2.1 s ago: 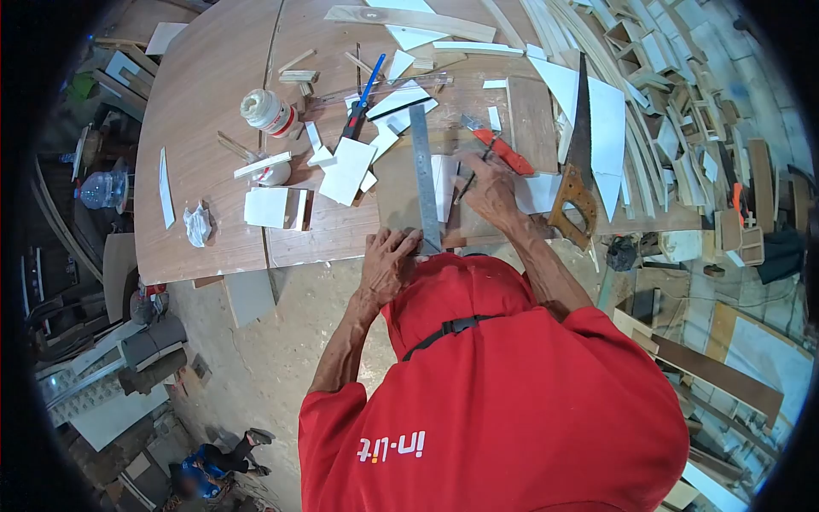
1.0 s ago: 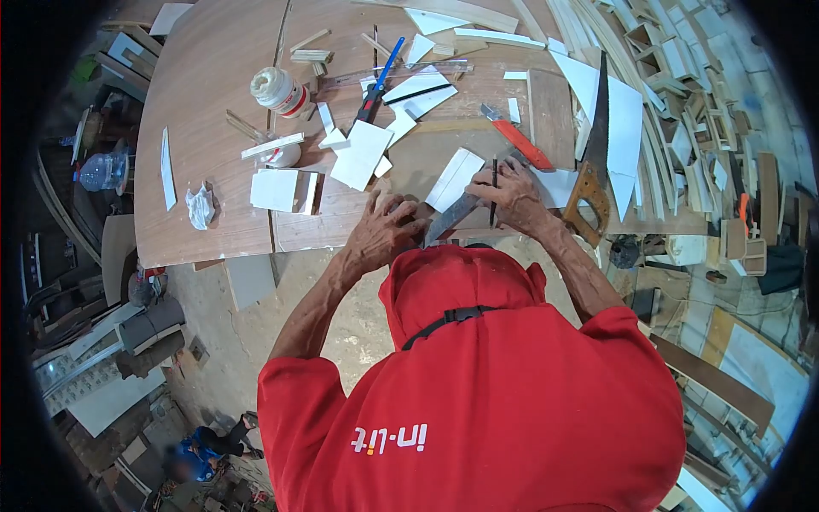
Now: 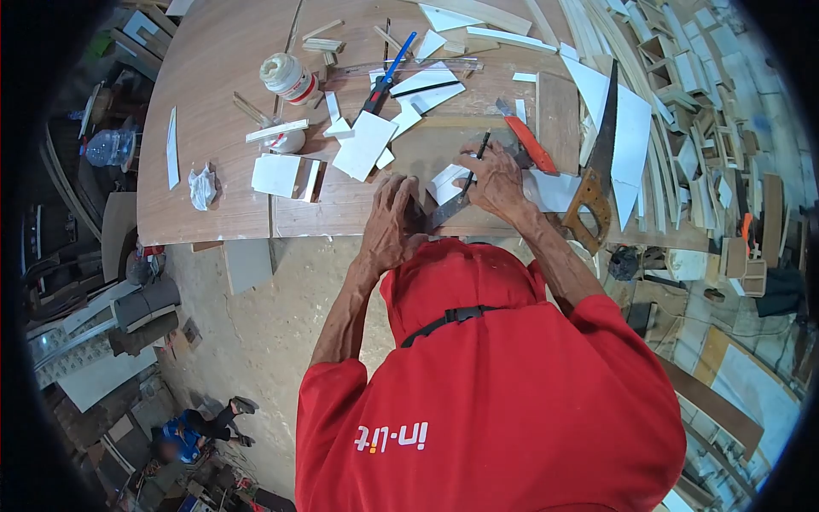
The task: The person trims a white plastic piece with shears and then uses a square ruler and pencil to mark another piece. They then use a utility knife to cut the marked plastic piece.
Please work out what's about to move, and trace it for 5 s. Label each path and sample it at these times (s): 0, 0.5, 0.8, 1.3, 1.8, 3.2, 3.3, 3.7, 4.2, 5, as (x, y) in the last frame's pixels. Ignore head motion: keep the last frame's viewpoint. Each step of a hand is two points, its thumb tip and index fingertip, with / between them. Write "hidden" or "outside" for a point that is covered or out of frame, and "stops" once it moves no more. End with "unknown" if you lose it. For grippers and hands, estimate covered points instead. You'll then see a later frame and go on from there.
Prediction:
black pencil: (475, 166) (473, 164) (465, 166) (466, 172) (467, 166) (487, 174) stops
left hand: (423, 237)/(411, 178) (424, 236)/(409, 173) (428, 233)/(410, 171) (418, 230)/(406, 169) (421, 228)/(414, 170) (435, 222)/(425, 187) stops
right hand: (460, 184)/(458, 164) (453, 178)/(457, 158) (444, 181)/(449, 164) (454, 188)/(448, 168) (460, 178)/(451, 164) (479, 195)/(462, 173) (479, 194)/(463, 173) stops

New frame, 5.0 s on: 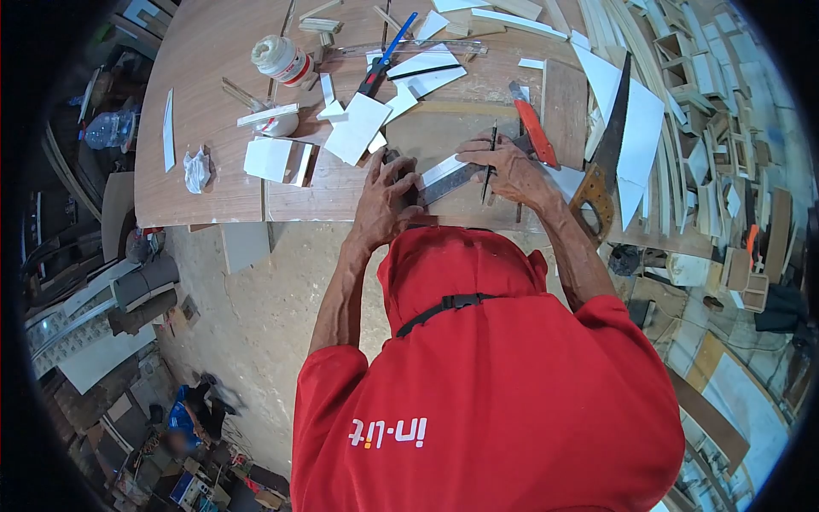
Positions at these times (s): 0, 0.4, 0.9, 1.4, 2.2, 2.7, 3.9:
black pencil: (489, 164) (490, 164) (494, 161) (504, 150) stops
right hand: (480, 180)/(461, 159) (480, 180)/(462, 159) (488, 169)/(466, 153) (508, 155)/(478, 142) (505, 157)/(476, 147) (504, 156)/(477, 148) (494, 166)/(484, 148)

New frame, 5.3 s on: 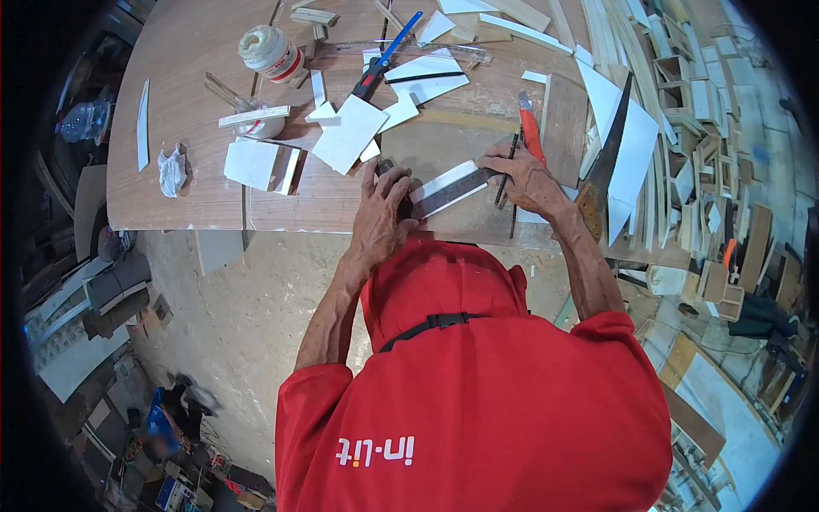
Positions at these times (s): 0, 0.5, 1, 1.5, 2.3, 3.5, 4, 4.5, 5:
black pencil: (507, 169) (507, 170) (506, 171) (506, 171) (505, 170) (504, 171) (503, 169) (503, 168) (518, 153)
left hand: (408, 224)/(416, 182) (409, 224)/(410, 181) (406, 224)/(414, 192) (406, 222)/(415, 193) (409, 225)/(415, 192) (407, 225)/(415, 191) (445, 243)/(451, 208) (456, 243)/(455, 212) (457, 239)/(452, 213)
right hand: (501, 177)/(482, 163) (497, 182)/(482, 164) (498, 183)/(483, 164) (497, 183)/(484, 164) (497, 184)/(483, 162) (482, 180)/(490, 173) (483, 176)/(490, 171) (484, 174)/(492, 170) (501, 146)/(502, 152)

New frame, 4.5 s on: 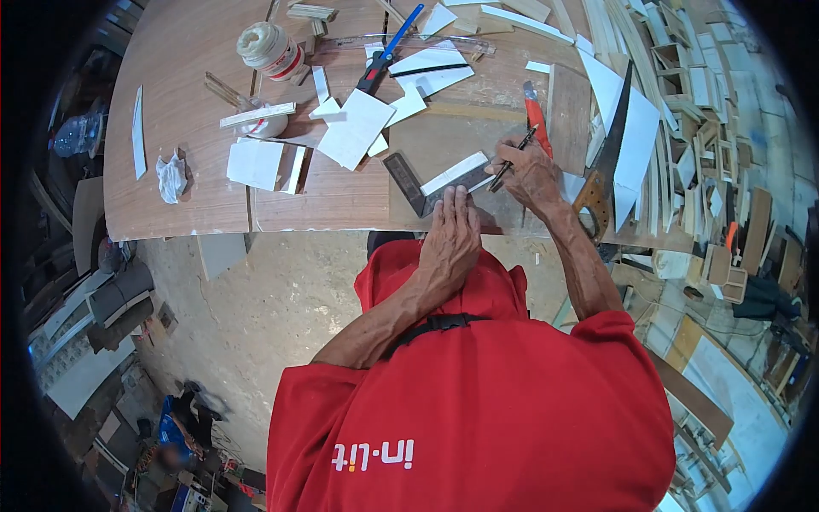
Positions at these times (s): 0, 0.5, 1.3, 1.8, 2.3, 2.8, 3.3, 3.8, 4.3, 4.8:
black pencil: (513, 159) (527, 143) (519, 133) (522, 128) (510, 167) (513, 169) (513, 168) (514, 168) (519, 152) (462, 161)
right hand: (494, 165)/(501, 161) (511, 137)/(510, 142) (504, 127)/(511, 152) (511, 126)/(517, 146) (501, 182)/(497, 159) (502, 179)/(499, 159) (504, 179)/(500, 158) (503, 179)/(500, 160) (505, 154)/(502, 148) (449, 168)/(451, 167)

